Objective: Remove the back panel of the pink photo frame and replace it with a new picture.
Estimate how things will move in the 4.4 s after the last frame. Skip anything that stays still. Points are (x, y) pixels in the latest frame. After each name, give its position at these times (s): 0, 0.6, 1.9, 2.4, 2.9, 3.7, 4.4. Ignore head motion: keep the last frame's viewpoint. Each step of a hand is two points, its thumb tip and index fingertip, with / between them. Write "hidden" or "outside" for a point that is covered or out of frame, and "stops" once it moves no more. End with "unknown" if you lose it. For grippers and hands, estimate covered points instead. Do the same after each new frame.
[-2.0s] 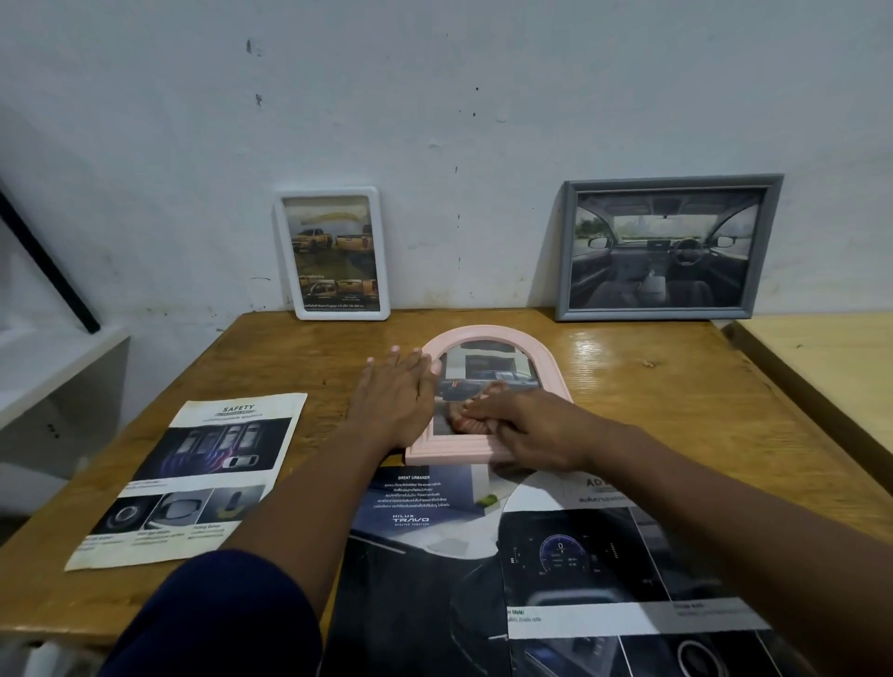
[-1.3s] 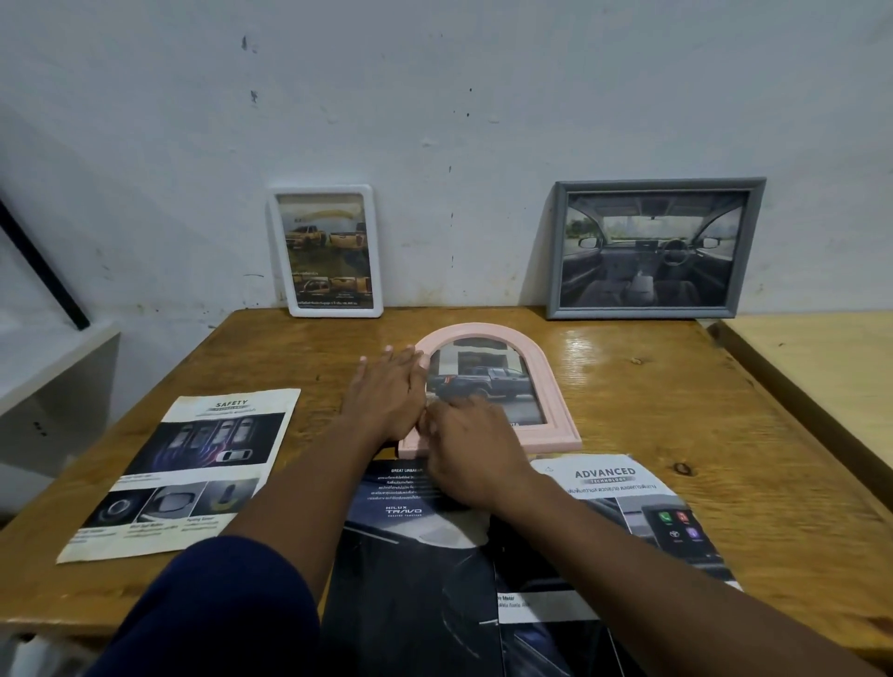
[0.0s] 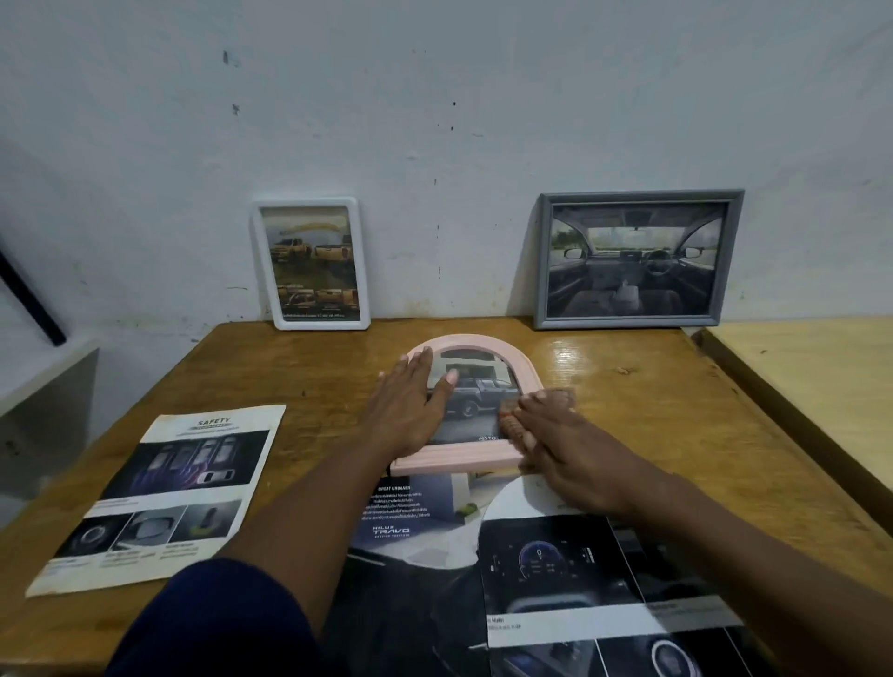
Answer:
pink arched photo frame: (469, 399) (472, 393) (464, 405) (471, 408) (476, 397) (475, 400) (479, 351)
red striped cloth: (537, 412) (473, 444) (490, 349) (459, 349) (612, 343) (630, 416) (630, 416)
left hand: (452, 373)/(428, 348) (462, 370)/(435, 337) (478, 346)/(472, 324) (431, 371)/(413, 339) (444, 392)/(422, 359) (426, 399)/(405, 390) (408, 350)/(400, 340)
right hand: (525, 435)/(513, 396) (513, 376)/(500, 354) (501, 394)/(506, 365) (462, 377)/(454, 347) (617, 335)/(609, 314) (539, 375)/(552, 384) (524, 315)/(530, 313)

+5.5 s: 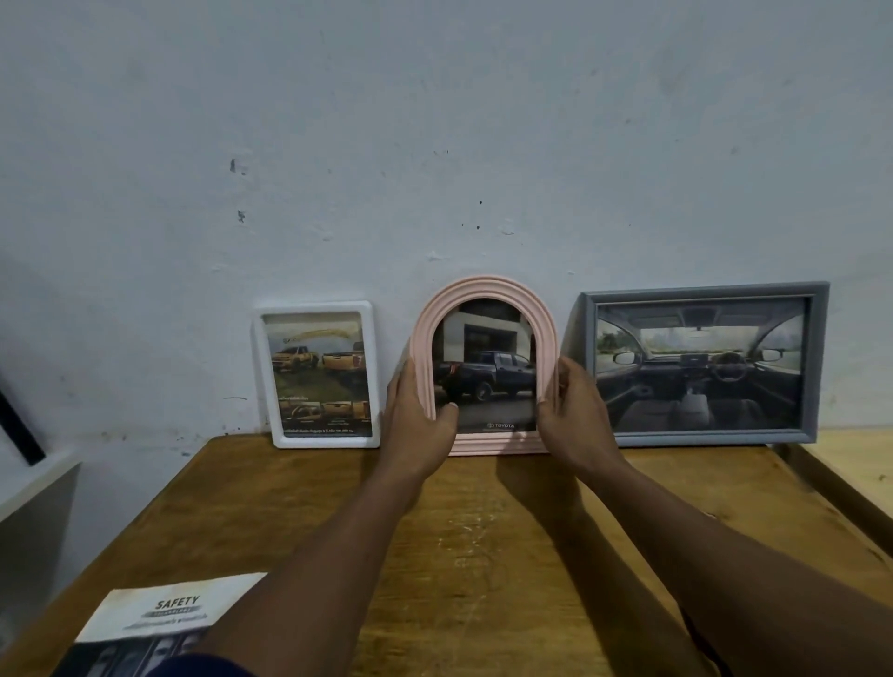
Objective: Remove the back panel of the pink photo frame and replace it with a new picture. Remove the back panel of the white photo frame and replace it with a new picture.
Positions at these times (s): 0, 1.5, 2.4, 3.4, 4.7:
white photo frame: (318, 374) (305, 377) (334, 486) outside (539, 625)
Double Cab truck picture: (318, 374) (309, 377) (346, 473) hidden hidden
left hand: (452, 404)/(414, 351) (299, 416)/(257, 382) (317, 479)/(315, 481) (465, 471)/(481, 508) (486, 516)/(448, 479)
right hand: (538, 403)/(555, 360) (367, 409)/(383, 380) (435, 452)/(427, 429) (563, 511)/(552, 497) (513, 470)/(545, 455)

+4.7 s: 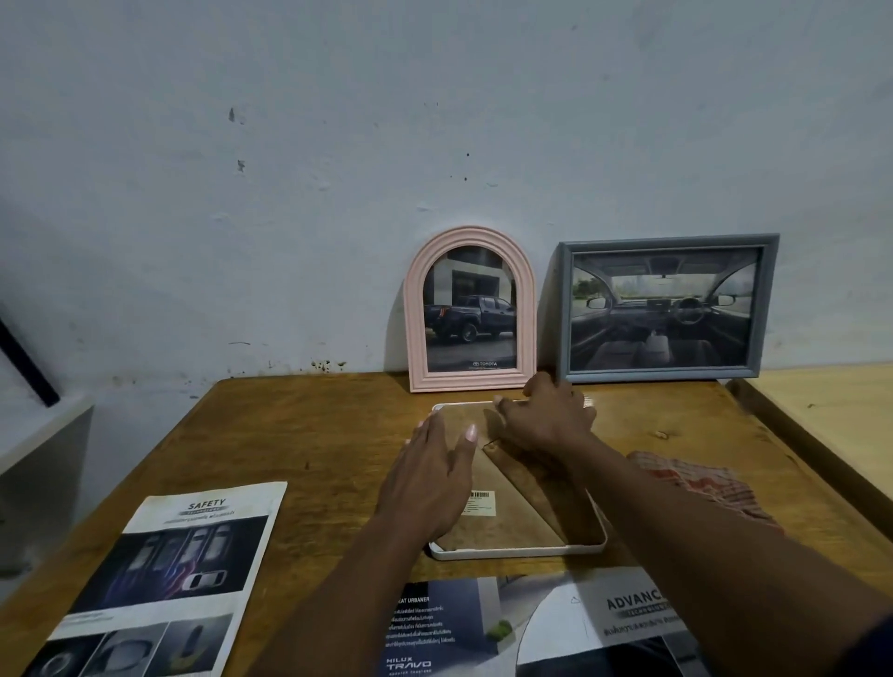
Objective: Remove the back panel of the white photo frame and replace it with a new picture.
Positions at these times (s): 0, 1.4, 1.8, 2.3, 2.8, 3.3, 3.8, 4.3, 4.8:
white photo frame: (511, 482) (545, 549) stops
brown back panel with stand: (511, 479) (494, 451) (553, 419) (596, 469) (671, 478) (654, 478) (665, 485) stops
Double Cab truck picture: hidden hidden (576, 531) (576, 531) (576, 531) (576, 531) (510, 511) (502, 491) (574, 608)
left hand: (472, 430)/(440, 407) (455, 419)/(424, 396) (516, 385)/(474, 355) (562, 421)/(519, 389) (634, 480)/(596, 423) (584, 446)/(555, 408) (452, 453)/(426, 424) (453, 436)/(429, 409) (470, 453)/(444, 421)
right hand: (496, 399)/(525, 389) (520, 383)/(520, 363) (591, 373)/(603, 360) (631, 437)/(634, 415) (708, 455)/(708, 421) (635, 437)/(640, 415) (513, 461)/(527, 408) (519, 425)/(521, 367) (574, 472)/(575, 409)

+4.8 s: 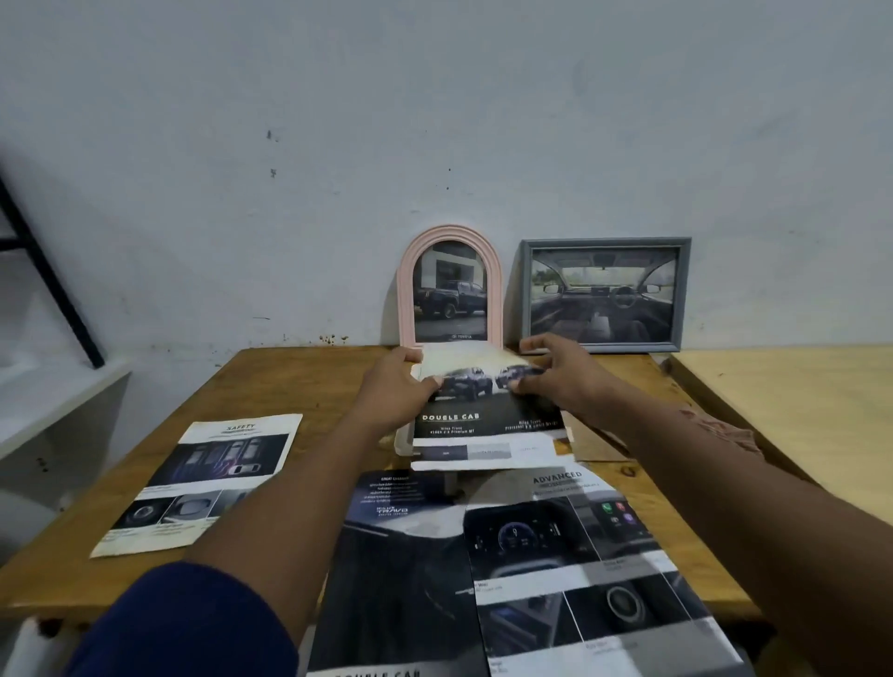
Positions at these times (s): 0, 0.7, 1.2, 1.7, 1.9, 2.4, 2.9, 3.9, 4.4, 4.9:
Double Cab truck picture: (481, 405) (509, 548) (506, 568) (500, 536) stops
Safety brochure picture: (205, 477) (205, 477) (205, 477) (205, 477) (234, 473) (228, 474) (250, 454) (446, 408) (457, 408) (455, 407)
left hand: (441, 378)/(424, 359) (457, 492)/(437, 488) (465, 529)/(436, 507) (338, 428)/(323, 432) (247, 459)/(220, 437) (204, 471)/(170, 448) (183, 436)/(191, 414) (423, 410)/(411, 391) (429, 405)/(425, 386) (432, 418)/(429, 383)
right hand: (512, 386)/(517, 348) (536, 506)/(533, 465) (520, 497)/(514, 483) (373, 441)/(379, 413) (278, 457)/(293, 414) (240, 478)/(261, 417) (259, 467)/(287, 405) (463, 403)/(466, 391) (474, 396)/(482, 394) (462, 403)/(475, 385)

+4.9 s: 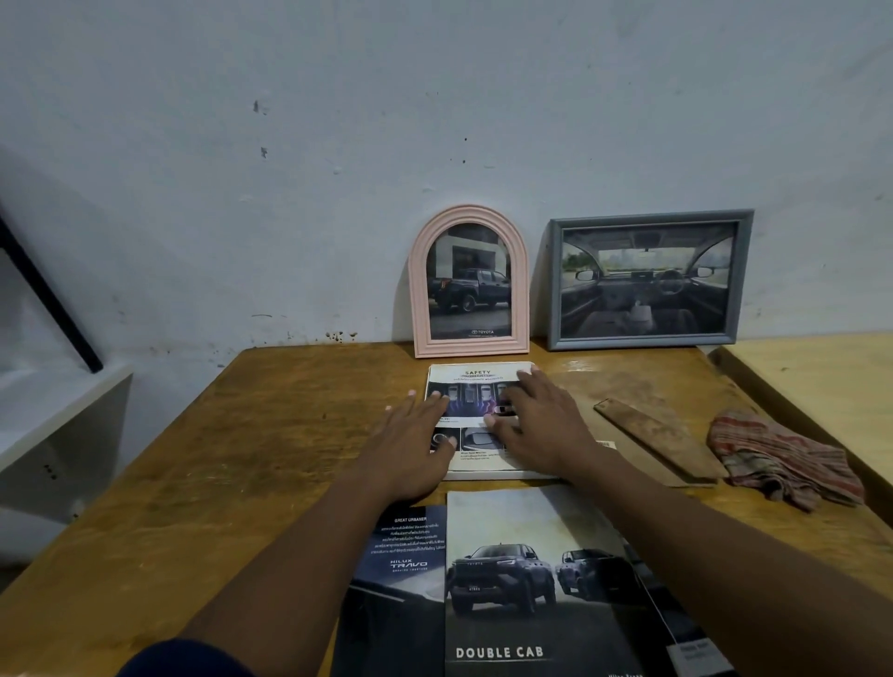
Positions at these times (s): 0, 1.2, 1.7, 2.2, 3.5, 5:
white photo frame: (484, 423) (484, 423) (484, 423) (480, 423) (479, 429) (516, 382)
brown back panel with stand: (636, 427) (618, 425) (607, 369) (482, 410) (479, 427) (512, 385)
left hand: (452, 434)/(447, 392) (551, 422)/(546, 398) (521, 385)/(517, 369) (421, 402)/(429, 392) (456, 407)/(443, 380) (464, 291)/(479, 328)
right hand: (487, 415)/(500, 391) (599, 411)/(659, 374) (601, 350)/(664, 328) (476, 389)/(527, 355) (481, 396)/(497, 384) (532, 268)/(509, 272)

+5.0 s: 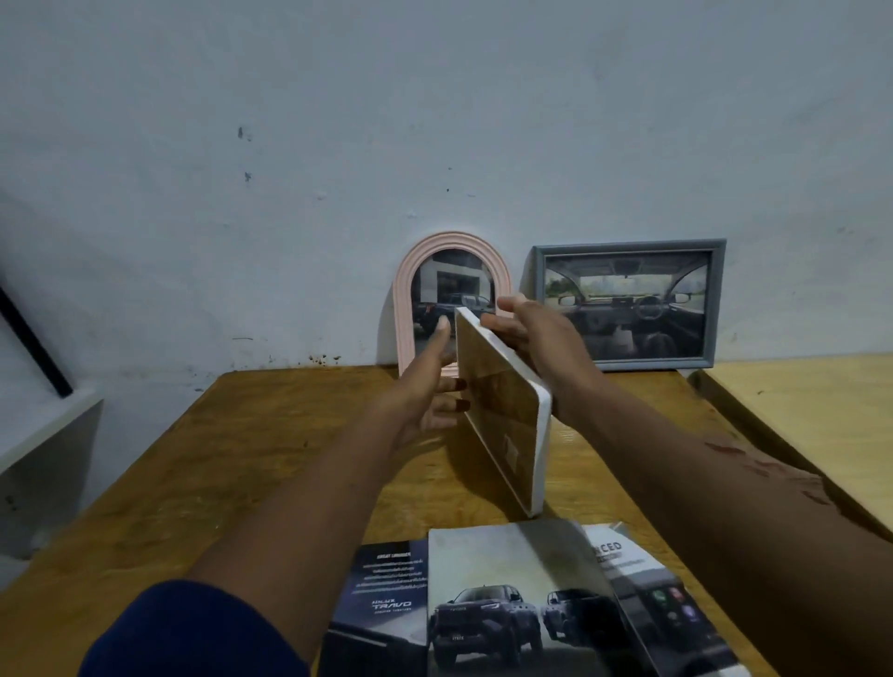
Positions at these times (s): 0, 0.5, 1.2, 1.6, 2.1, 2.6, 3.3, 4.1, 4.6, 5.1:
red striped cloth: (772, 469) (772, 469) (772, 469) (733, 474) (519, 375) (442, 408) (439, 441) (443, 490) (497, 485) (459, 510)
white photo frame: (501, 412) (474, 451) (481, 455) (474, 459) (481, 458) stops
Safety brochure picture: hidden (474, 451) (506, 457) (474, 459) (481, 458) (475, 471) (495, 445) (486, 449) stops
left hand: (449, 320)/(464, 355) (438, 399)/(435, 408) (515, 437)/(488, 398) (630, 486)/(588, 435) (438, 415)/(421, 391) (435, 434)/(418, 409) (424, 416)/(419, 408) (428, 429)/(417, 415) stops
right hand: (515, 299)/(493, 302) (511, 418)/(513, 410) (572, 432)/(582, 401) (703, 489)/(712, 452) (515, 373)/(515, 373) (434, 425)/(424, 406) (431, 444)/(428, 442) (445, 495)/(434, 502) (493, 510)/(509, 489) (470, 522)/(457, 502)

